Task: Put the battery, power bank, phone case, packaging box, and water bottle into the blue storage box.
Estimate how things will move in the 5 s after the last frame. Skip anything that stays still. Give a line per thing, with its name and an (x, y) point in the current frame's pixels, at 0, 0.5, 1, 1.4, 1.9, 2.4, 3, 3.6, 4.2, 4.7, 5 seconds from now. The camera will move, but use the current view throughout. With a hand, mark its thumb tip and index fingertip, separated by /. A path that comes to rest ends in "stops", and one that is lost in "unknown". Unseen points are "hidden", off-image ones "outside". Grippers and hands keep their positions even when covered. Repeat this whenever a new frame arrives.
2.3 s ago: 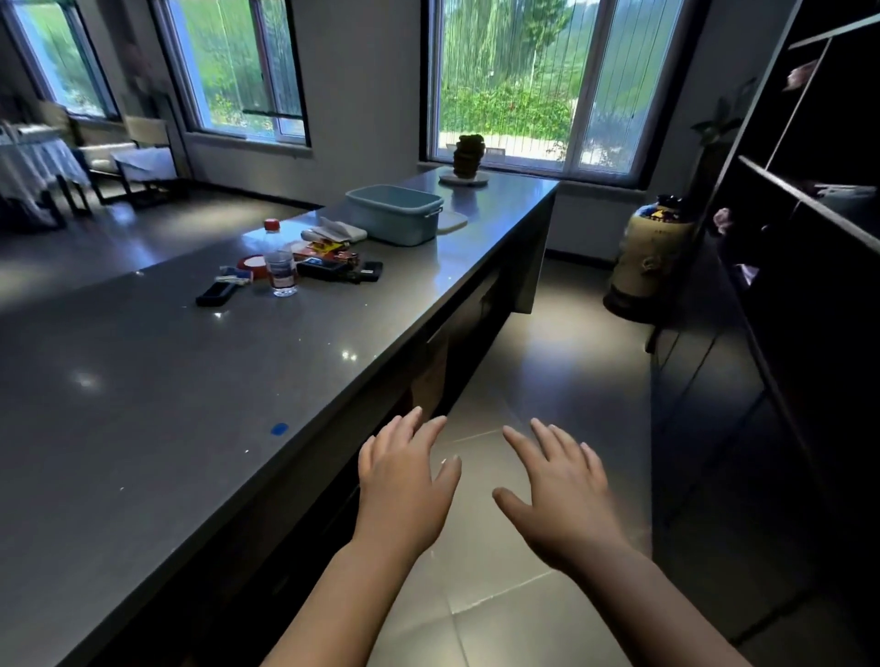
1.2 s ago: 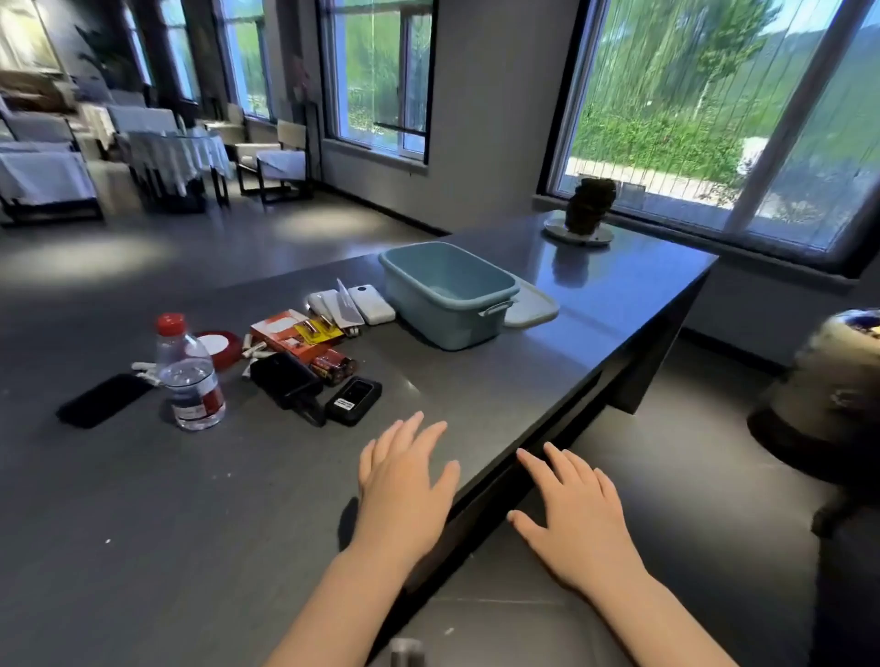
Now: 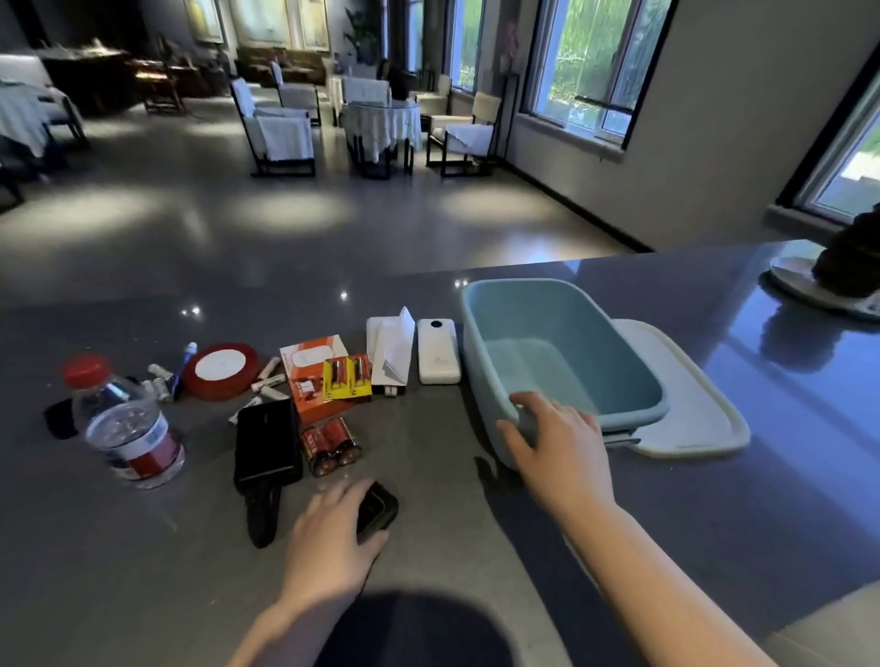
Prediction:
small black device with white label: (378, 509) (378, 509) (391, 518) (415, 485) (530, 372) (531, 373) (539, 376) (547, 378) stops
pack of large red batteries: (330, 444) (330, 444) (337, 439) (343, 448) (395, 452) (397, 456) (485, 358) (531, 356) (523, 354) (534, 354) (541, 354)
left hand: (387, 520)/(370, 463) (446, 493)/(410, 446) (360, 442)/(326, 405) (373, 449)/(341, 413) (436, 464)/(401, 426) (436, 465)/(403, 425) (527, 378)/(501, 319) (538, 407)/(524, 372) (535, 410)/(519, 377) (357, 437)/(323, 401) (306, 451)/(240, 423)
right hand: (504, 421)/(514, 401) (545, 464)/(531, 430) (385, 554)/(385, 454) (412, 516)/(405, 405) (531, 391)/(525, 341) (555, 389)/(528, 369) (484, 367)/(486, 347) (535, 340)/(546, 351) (517, 359)/(531, 341) (478, 333)/(476, 309) (385, 448)/(372, 419)

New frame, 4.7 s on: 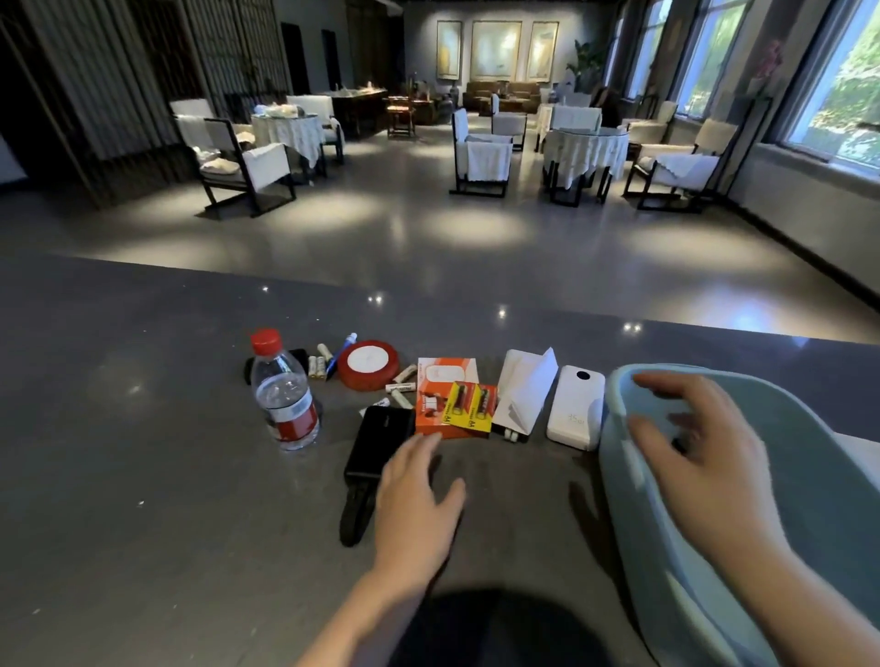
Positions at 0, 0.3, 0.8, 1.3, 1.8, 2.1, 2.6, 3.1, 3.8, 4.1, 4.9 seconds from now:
black power bank with strap: (378, 443) (383, 438) (409, 537) (431, 552) (774, 520) (768, 583) (766, 599) (783, 593) (785, 603) (795, 604) (789, 611)
white power bank with round black display: (576, 407) (576, 407) (576, 407) (576, 407) (576, 407) (576, 407) (576, 407) (576, 407) (583, 396) (580, 390) (565, 443)
left hand: (461, 476)/(439, 426) (412, 467)/(366, 419) (401, 578)/(418, 486) (406, 546)/(450, 498) (672, 500)/(647, 420) (673, 508)/(674, 443) (673, 516)/(685, 458) (584, 447)/(579, 407) (594, 434)/(588, 396) (582, 423)/(580, 389) (557, 488)/(562, 438)
right hand: (629, 413)/(635, 383) (482, 505)/(476, 470) (428, 575)/(410, 480) (444, 616)/(477, 520) (754, 560)/(811, 516) (735, 623)/(807, 609) (737, 640)/(798, 582) (758, 522)/(780, 521) (761, 531)/(784, 539) (785, 529)/(801, 537) (771, 535)/(789, 541)

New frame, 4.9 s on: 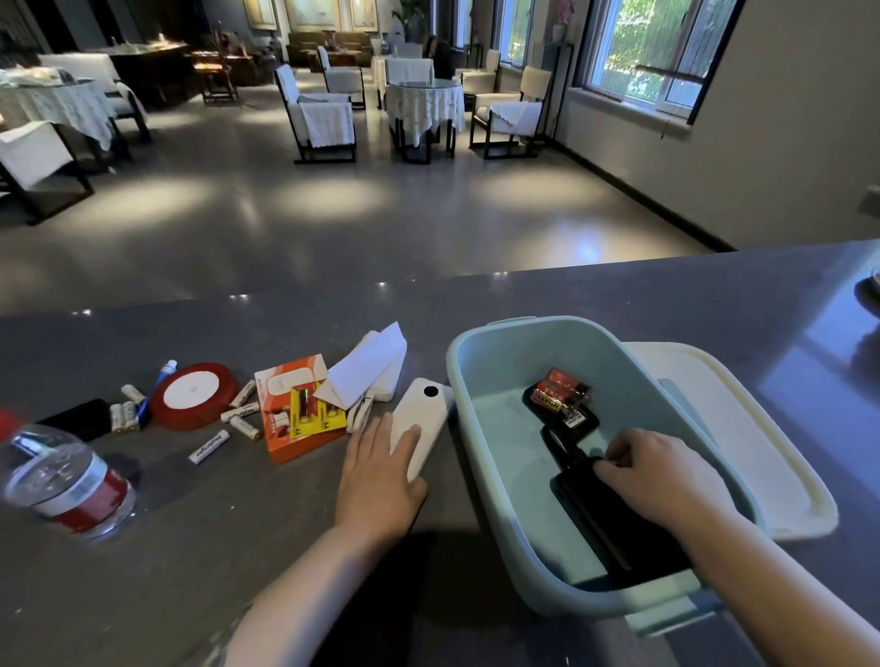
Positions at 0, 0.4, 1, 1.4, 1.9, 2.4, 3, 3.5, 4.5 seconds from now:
white power bank with round black display: (419, 425) (411, 447) (495, 416) (570, 417) (600, 488) (602, 493) (611, 497) stops
left hand: (420, 471)/(418, 419) (423, 488)/(387, 445) (485, 469)/(487, 357) (553, 447)/(541, 349) (512, 440)/(507, 397) (507, 444)/(507, 400) (499, 452)/(506, 401) (489, 466)/(484, 410) (336, 427)/(296, 367)
right hand: (595, 456)/(608, 455) (596, 458)/(608, 460) (536, 457)/(503, 340) (590, 488)/(612, 415) (577, 524)/(630, 488) (571, 515)/(607, 438) (566, 505)/(618, 436) (518, 450)/(546, 387) (353, 391)/(403, 386)

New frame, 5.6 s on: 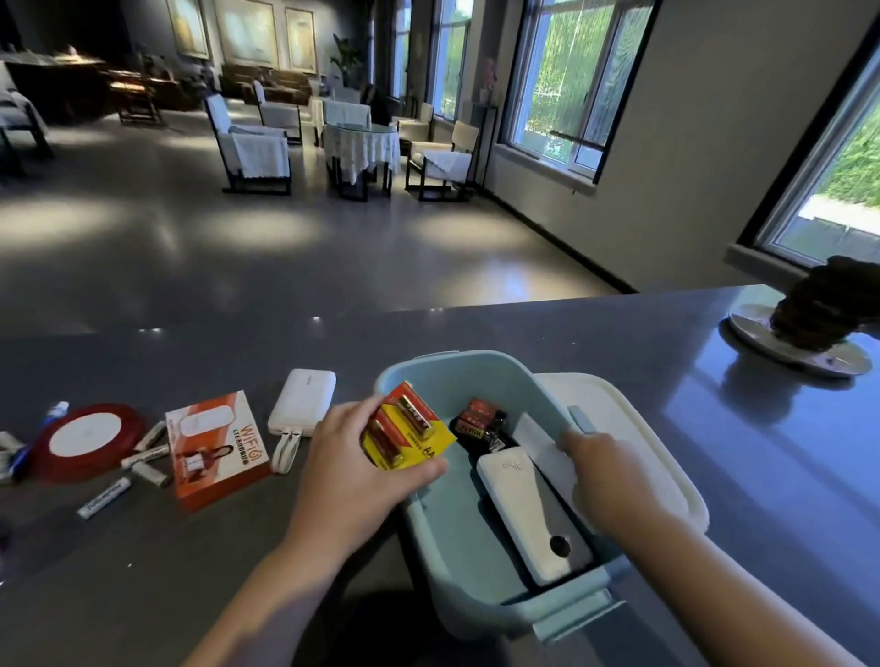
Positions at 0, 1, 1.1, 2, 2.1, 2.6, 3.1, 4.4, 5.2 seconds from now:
yellow battery blister pack: (404, 429) (451, 440) (453, 453) (412, 464) (412, 464) (412, 464) (412, 464) hidden hidden
white power bank with cable loop: (301, 402) (301, 402) (301, 402) (301, 402) (281, 400) (301, 399) (299, 367) (530, 455) (530, 455)
orange and white WiFi packaging box: (217, 447) (217, 447) (217, 447) (217, 447) (217, 447) (213, 435) (211, 410) (448, 399) (435, 456)
left hand: (442, 466)/(389, 388) (444, 491)/(391, 406) (435, 490)/(393, 412) (250, 433)/(216, 405) (248, 433)/(215, 410) (265, 439)/(207, 421) (257, 424)/(181, 395) (504, 458)/(433, 377) (426, 468)/(383, 412)
right hand: (587, 469)/(560, 444) (460, 435)/(470, 419) (459, 443)/(470, 427) (314, 404)/(311, 377) (288, 413)/(294, 379) (269, 422)/(320, 378) (274, 363)/(322, 333) (468, 408)/(472, 400) (437, 441)/(455, 413)

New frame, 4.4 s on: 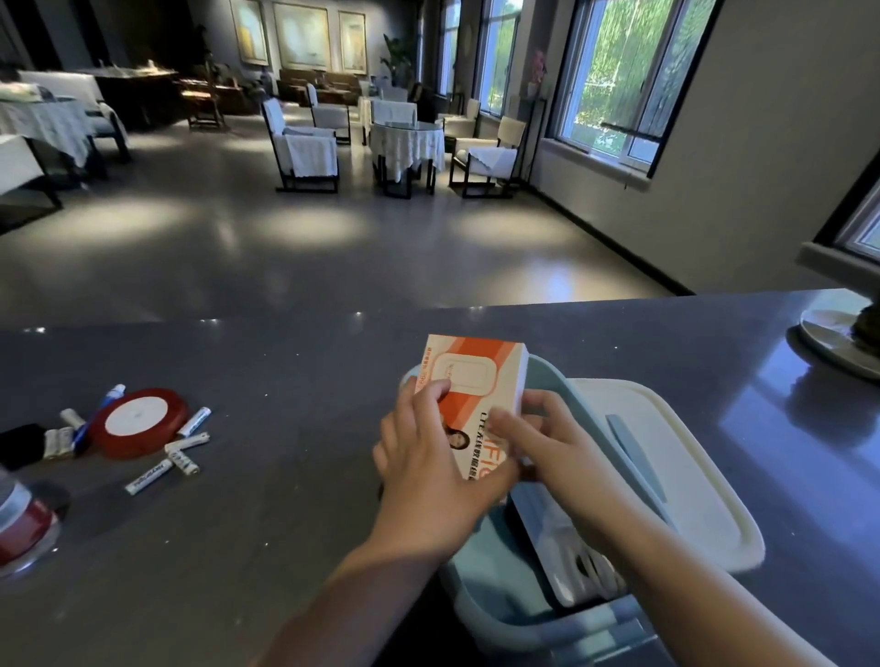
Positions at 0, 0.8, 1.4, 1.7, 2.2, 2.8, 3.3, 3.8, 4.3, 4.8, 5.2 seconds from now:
orange and white WiFi packaging box: (470, 399) (460, 456) (465, 472) (457, 474) (471, 472) stops
small white battery: (149, 477) (149, 477) (149, 477) (149, 477) (149, 477) (149, 477) (160, 477) (280, 475) (431, 404) (464, 401) (467, 398)
small white battery: (183, 462) (183, 462) (183, 462) (183, 462) (183, 462) (183, 462) (195, 474) (311, 445) (507, 403) (492, 404) (498, 436)
left hand: (527, 464)/(456, 375) (446, 468)/(406, 408) (444, 469)/(406, 411) (439, 475)/(404, 414) (342, 489)/(321, 449) (136, 506)/(132, 462) (144, 485)/(161, 453) (272, 483)/(280, 441) (433, 399)/(434, 371) (469, 415)/(476, 385) (462, 410)/(475, 374)
right hand: (491, 409)/(497, 401) (462, 441)/(483, 413) (466, 447)/(482, 419) (463, 530)/(463, 436) (447, 458)/(449, 407) (180, 478)/(181, 460) (195, 480)/(205, 450) (310, 458)/(301, 418) (509, 405)/(497, 381) (492, 412)/(486, 401) (494, 387)/(487, 397)

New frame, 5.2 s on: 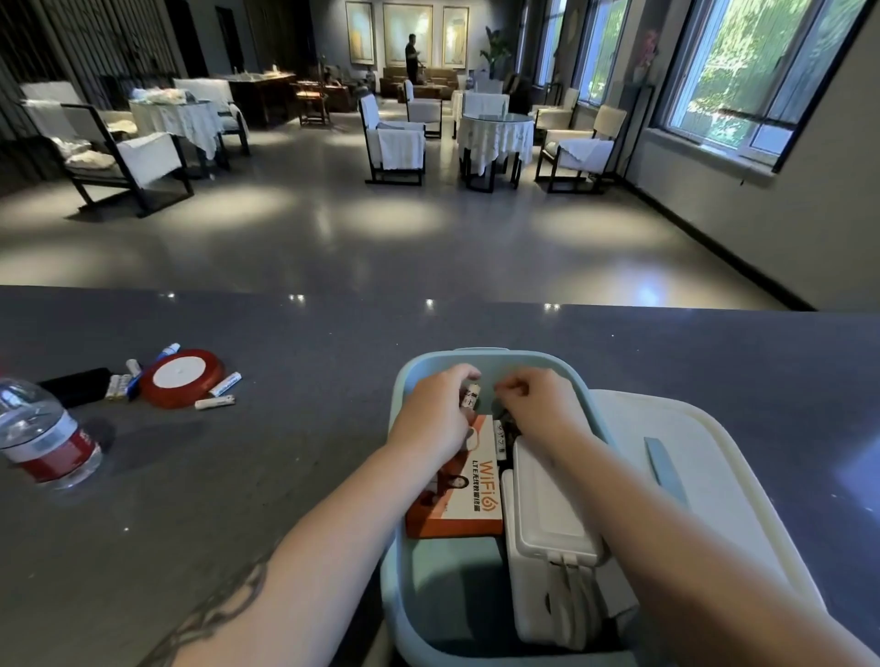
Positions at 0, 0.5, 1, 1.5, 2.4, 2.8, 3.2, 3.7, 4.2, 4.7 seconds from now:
small white battery: (470, 396) (495, 427) hidden hidden hidden hidden hidden hidden hidden hidden
small white battery: (214, 402) (214, 402) (214, 402) (214, 402) (212, 401) (221, 404) (221, 421) (290, 368) (456, 410) (457, 421)
small white battery: (225, 384) (225, 384) (225, 384) (225, 384) (227, 382) (243, 371) (258, 382) (412, 364) (498, 430) hidden
left hand: (462, 408)/(482, 371) (465, 393)/(471, 364) (416, 412)/(411, 376) (219, 447)/(224, 419) (240, 404)/(191, 399) (240, 400)/(205, 397) (232, 418)/(223, 414) (309, 378)/(288, 353) (475, 437)/(476, 399) (473, 441)/(474, 400)
right hand: (505, 389)/(496, 398) (494, 396)/(498, 393) (489, 412)/(491, 399) (211, 438)/(212, 422) (210, 393)/(241, 366) (228, 382)/(248, 374) (240, 393)/(269, 375) (394, 379)/(419, 354) (487, 457)/(494, 411) (489, 393)/(483, 387)

